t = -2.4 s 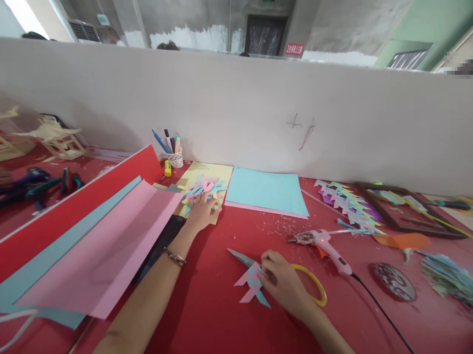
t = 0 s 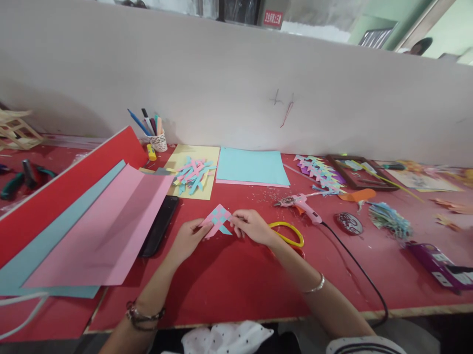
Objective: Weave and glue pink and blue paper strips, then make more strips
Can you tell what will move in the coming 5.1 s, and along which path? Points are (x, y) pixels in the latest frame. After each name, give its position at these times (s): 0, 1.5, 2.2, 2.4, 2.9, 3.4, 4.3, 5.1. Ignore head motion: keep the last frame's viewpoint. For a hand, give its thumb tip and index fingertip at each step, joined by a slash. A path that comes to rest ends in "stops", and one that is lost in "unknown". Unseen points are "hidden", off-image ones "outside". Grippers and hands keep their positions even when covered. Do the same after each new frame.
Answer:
woven pink and blue paper piece: (219, 218) (205, 212) stops
scissors with yellow and red handles: (276, 230) (276, 230) (276, 230) (276, 230) (276, 230) (268, 236) (264, 213) hidden
large pink paper sheet: (109, 229) (109, 229) (109, 229) (109, 229) (110, 226) (125, 220) (162, 206) (155, 195)
left hand: (213, 222)/(205, 236) (195, 217)/(194, 220) (192, 219)/(192, 221) (193, 223)/(194, 221) (133, 242)/(133, 229) unknown
right hand: (228, 218)/(234, 229) (233, 234)/(234, 241) (233, 238)/(233, 245) (233, 238)/(232, 244) (235, 232)/(234, 237) (278, 249)/(271, 236) (272, 232)/(266, 223) unknown

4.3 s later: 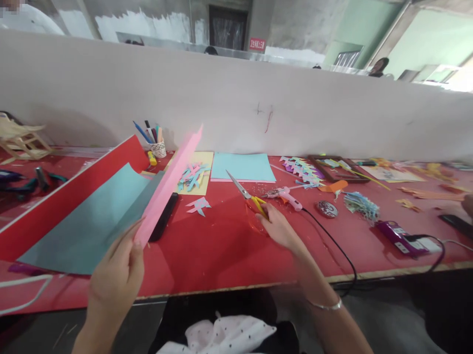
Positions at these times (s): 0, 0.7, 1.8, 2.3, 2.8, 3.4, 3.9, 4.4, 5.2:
scissors with yellow and red handles: (251, 199) hidden (224, 171) stops
large pink paper sheet: (169, 187) (163, 177) (290, 195) (222, 222) (225, 236) (228, 238) (228, 226) (225, 232) (227, 232)
left hand: (134, 243)/(142, 212) (131, 236)/(136, 209) (200, 218)/(206, 208) unknown

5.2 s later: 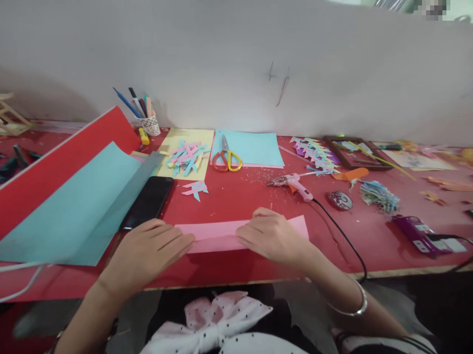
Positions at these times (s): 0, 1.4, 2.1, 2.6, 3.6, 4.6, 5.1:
large pink paper sheet: (225, 236) (220, 209) (211, 204) (222, 191) (232, 251) (243, 255) (245, 260)
left hand: (190, 238)/(194, 240) (177, 233)/(201, 197) unknown
right hand: (237, 233)/(245, 243) (250, 180)/(235, 158) (241, 165)/(237, 181) (228, 154)/(231, 164) (232, 188)/(234, 190) (230, 204)/(232, 198) (253, 222)/(253, 224)

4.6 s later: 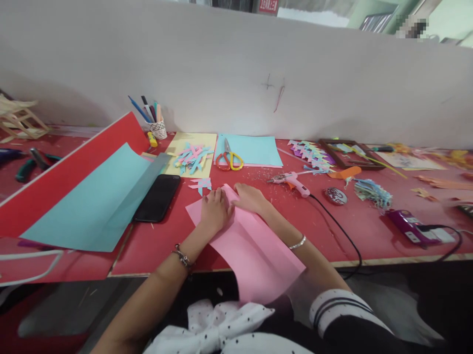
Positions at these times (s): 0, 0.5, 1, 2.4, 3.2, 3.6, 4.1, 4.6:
large pink paper sheet: (245, 246) (248, 250) (248, 236) (251, 233) (252, 236) stops
left hand: (230, 204)/(223, 192) (220, 211)/(213, 201) (137, 204)/(136, 195) (213, 226)/(211, 209) stops
right hand: (233, 199)/(234, 194) (255, 215)/(254, 217) (258, 206)/(256, 211) (236, 206)/(237, 204) (207, 202)/(209, 205) (206, 202)/(209, 205) (208, 203)/(212, 204) (211, 202)/(213, 204)

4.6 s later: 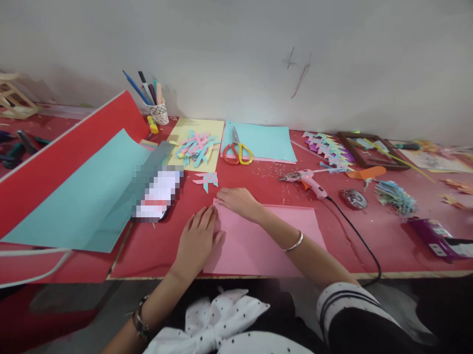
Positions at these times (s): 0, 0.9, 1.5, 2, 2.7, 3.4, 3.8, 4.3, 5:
long thin pink paper strip: hidden (222, 200) (227, 200) (227, 198) (233, 196) (238, 201) (240, 197) (241, 197) (244, 198)
right hand: (217, 200)/(220, 202) (224, 200)/(227, 204) (230, 201)/(234, 205) (231, 200)/(235, 203) (237, 199)/(242, 204) (246, 202)/(253, 207) (251, 201)/(256, 207) (254, 201)/(261, 207) (262, 204)/(270, 208)

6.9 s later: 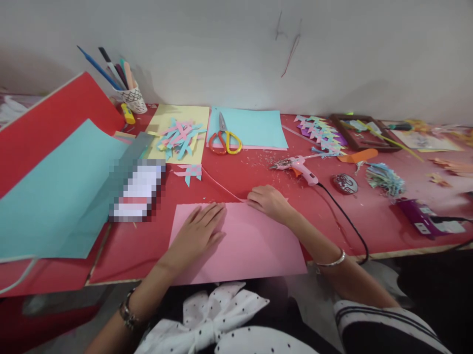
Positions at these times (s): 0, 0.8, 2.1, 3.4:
right hand: (244, 201)/(250, 206) (246, 201)/(254, 205) (254, 199)/(262, 205) (261, 196)/(267, 204)

